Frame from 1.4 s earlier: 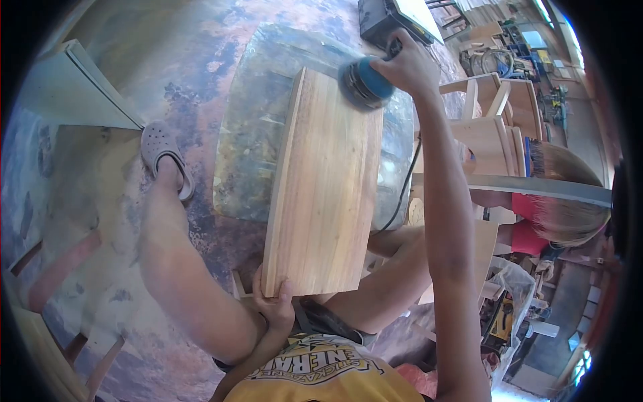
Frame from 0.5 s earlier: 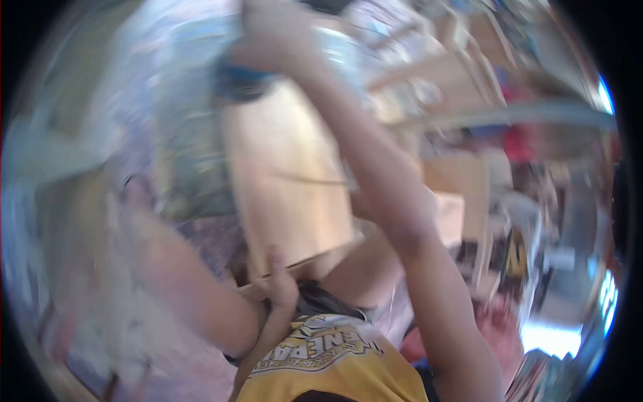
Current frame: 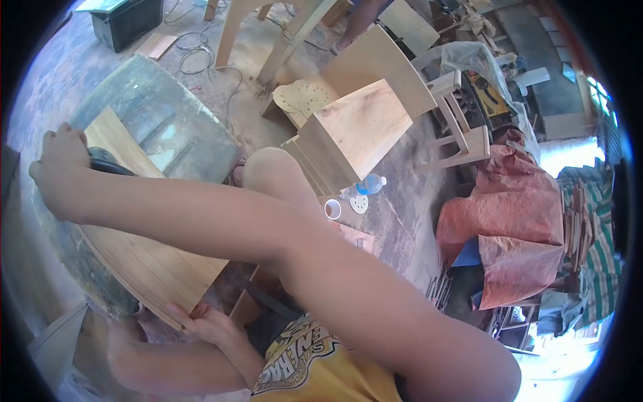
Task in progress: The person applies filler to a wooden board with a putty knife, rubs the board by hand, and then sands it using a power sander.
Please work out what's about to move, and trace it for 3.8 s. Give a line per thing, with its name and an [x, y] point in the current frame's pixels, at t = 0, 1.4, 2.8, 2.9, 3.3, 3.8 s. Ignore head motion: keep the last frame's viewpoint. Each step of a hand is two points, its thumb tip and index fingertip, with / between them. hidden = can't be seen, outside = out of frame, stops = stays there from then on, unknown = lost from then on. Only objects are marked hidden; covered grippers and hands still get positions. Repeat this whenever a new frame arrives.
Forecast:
blue and black power sander: [100, 163] [83, 111] [76, 159] [79, 186] [55, 169] [43, 182]
light wooden board: [141, 236] [159, 201] [143, 214] [146, 212] [150, 204] [143, 208]
left hand: [166, 302]/[166, 295] [214, 293]/[202, 280] [197, 274]/[183, 266] [206, 269]/[189, 263] [212, 269]/[203, 262] [207, 274]/[195, 266]
right hand: [61, 197]/[50, 167] [76, 91]/[72, 70] [63, 148]/[48, 130] [68, 173]/[51, 156] [42, 155]/[33, 141] [28, 167]/[19, 157]

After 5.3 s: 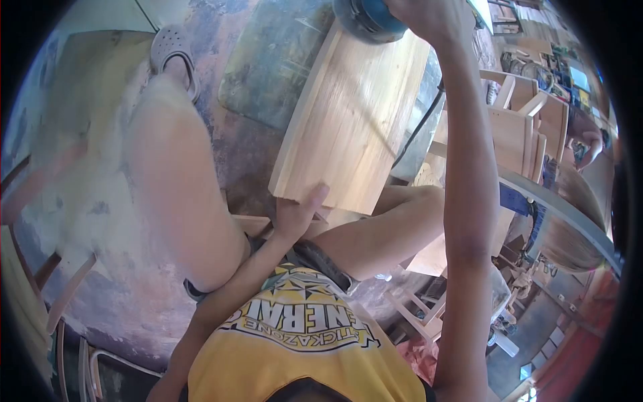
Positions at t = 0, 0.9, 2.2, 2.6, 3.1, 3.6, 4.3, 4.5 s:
blue and black power sander: [370, 14] [410, 68] [440, 34] [425, 55] [429, 81] [420, 94] [372, 11] [354, 34]
light wooden board: [352, 116] [349, 108] [354, 99] [351, 102] [361, 82] [373, 83] [360, 87] [357, 88]
left hand: [322, 186]/[311, 168] [322, 184]/[308, 164] [313, 200]/[301, 179] [329, 212]/[325, 185] [339, 170]/[337, 169] [318, 151]/[286, 131] [331, 152]/[279, 110] [328, 151]/[281, 111]
right hand: outside [423, 54]/[447, 36] [456, 23]/[471, 15] [440, 42]/[460, 28] [442, 66]/[465, 49] [431, 86]/[452, 63] outside [367, 22]/outside

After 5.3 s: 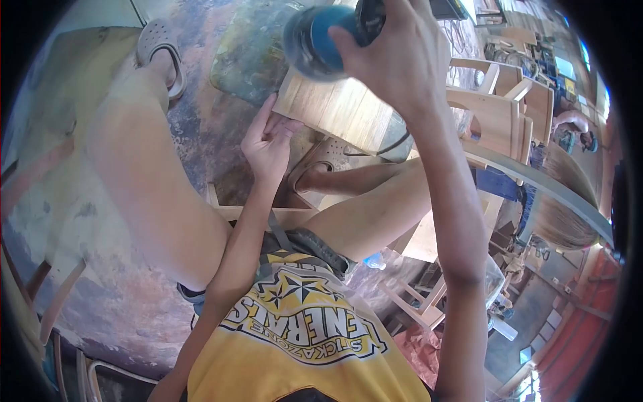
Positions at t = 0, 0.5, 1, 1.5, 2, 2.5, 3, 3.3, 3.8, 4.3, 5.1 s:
blue and black power sander: [328, 38] [311, 88] [351, 82] [378, 117] [393, 122] [391, 137] [400, 114] [420, 72] [424, 44] [427, 63] [430, 68]
light wooden board: [344, 95] [336, 30] [337, 116] [324, 73] [339, 83] [342, 82] [354, 64] [355, 66] [362, 63] [367, 53] [367, 53]
left hand: [292, 119]/[272, 92] [290, 117]/[270, 90] [288, 118]/[271, 91] [293, 111]/[269, 85] [292, 112]/[269, 87] [290, 112]/[266, 88] [288, 112]/[261, 87] [280, 112]/[253, 91] [281, 113]/[255, 94] [136, 197]/[124, 183] [165, 104]/[159, 92]
right hand: [354, 33]/outside [335, 84]/[349, 37] [375, 79]/[394, 48] [396, 116]/[421, 91] [405, 112]/[432, 91] [404, 126]/[430, 105] [411, 113]/[431, 91] [435, 64]/[454, 52] [443, 33]/[457, 27] [442, 52]/[459, 40] [452, 58]/[465, 52]

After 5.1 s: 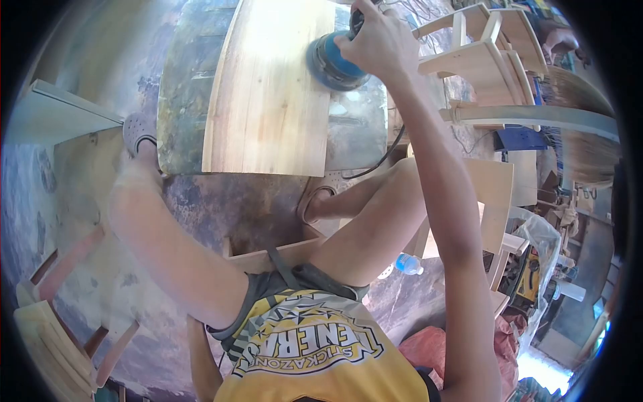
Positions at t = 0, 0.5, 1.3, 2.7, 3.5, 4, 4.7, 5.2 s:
blue and black power sander: [340, 58] [342, 63] [308, 61] [185, 135] [231, 146] [298, 144] [264, 126] [198, 108]
left hand: [152, 191]/[145, 182] [149, 188]/[143, 179] [144, 179]/[138, 171] [196, 275]/[201, 264] [197, 276]/[201, 265] [196, 273]/[201, 263] [167, 179]/[166, 172] [196, 155]/[185, 143]
right hand: [354, 34]/[366, 17] [356, 36]/[366, 18] [316, 39]/[320, 11] [189, 124]/[169, 88] [236, 132]/[222, 93] [311, 133]/[307, 97] [274, 113]/[265, 77] [210, 94]/[194, 62]

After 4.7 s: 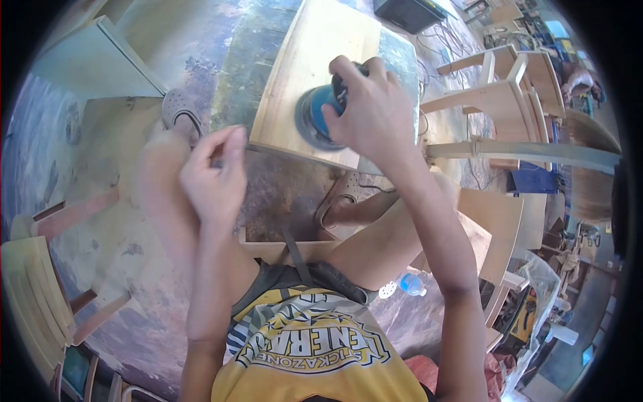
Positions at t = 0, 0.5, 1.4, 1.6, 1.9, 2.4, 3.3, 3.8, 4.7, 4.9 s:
blue and black power sander: [329, 112] [274, 82] outside outside outside [372, 3] [364, 20] [362, 88] [317, 80] [333, 67]
light wooden board: [313, 75] [313, 75] [317, 73] [318, 72] [321, 67] [329, 70] [329, 75] [339, 78] [323, 83] [322, 85]
left hand: [228, 136]/[227, 131] [250, 129]/[240, 117] [296, 32]/[280, 19] [298, 23]/[284, 13] [302, 14]/[288, 3] outside [301, 2]/outside [286, 55]/[281, 33] [271, 56]/[268, 45] [269, 59]/[265, 47]
right hand: [339, 103]/[338, 72] [287, 73]/[281, 43] outside outside outside outside [374, 3]/outside [366, 75]/[362, 47] [328, 62]/[329, 34] [338, 49]/[344, 23]

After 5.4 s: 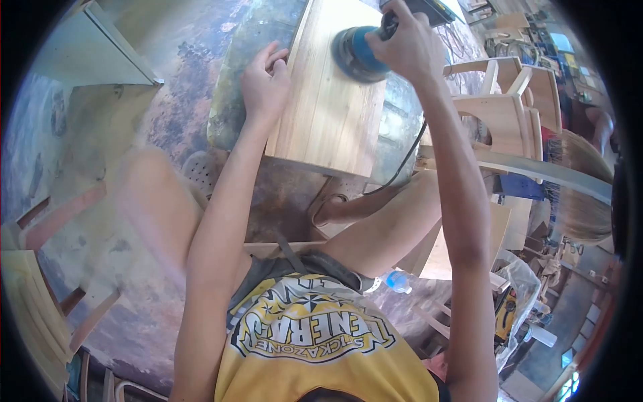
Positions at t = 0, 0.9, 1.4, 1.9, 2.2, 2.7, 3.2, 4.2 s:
blue and black power sander: [365, 50] [389, 105] [379, 110] [372, 147] [364, 137] [262, 126] [290, 91] outside
light wooden board: [330, 88] [356, 104] [358, 111] [346, 138] [313, 133] [313, 133] [313, 133] [332, 39]
left hand: [279, 57]/[276, 40] [293, 62]/[280, 42] [285, 65]/[274, 48] [239, 91]/[264, 75] [207, 100]/[253, 76] [170, 128]/[197, 92] [213, 127]/[205, 101] [310, 13]/outside
right hand: [382, 36]/[394, 20] [396, 91]/[413, 68] [395, 100]/[407, 79] [385, 135]/[398, 108] [379, 124]/[395, 98] [277, 109]/[280, 75] [297, 72]/[306, 40] outside

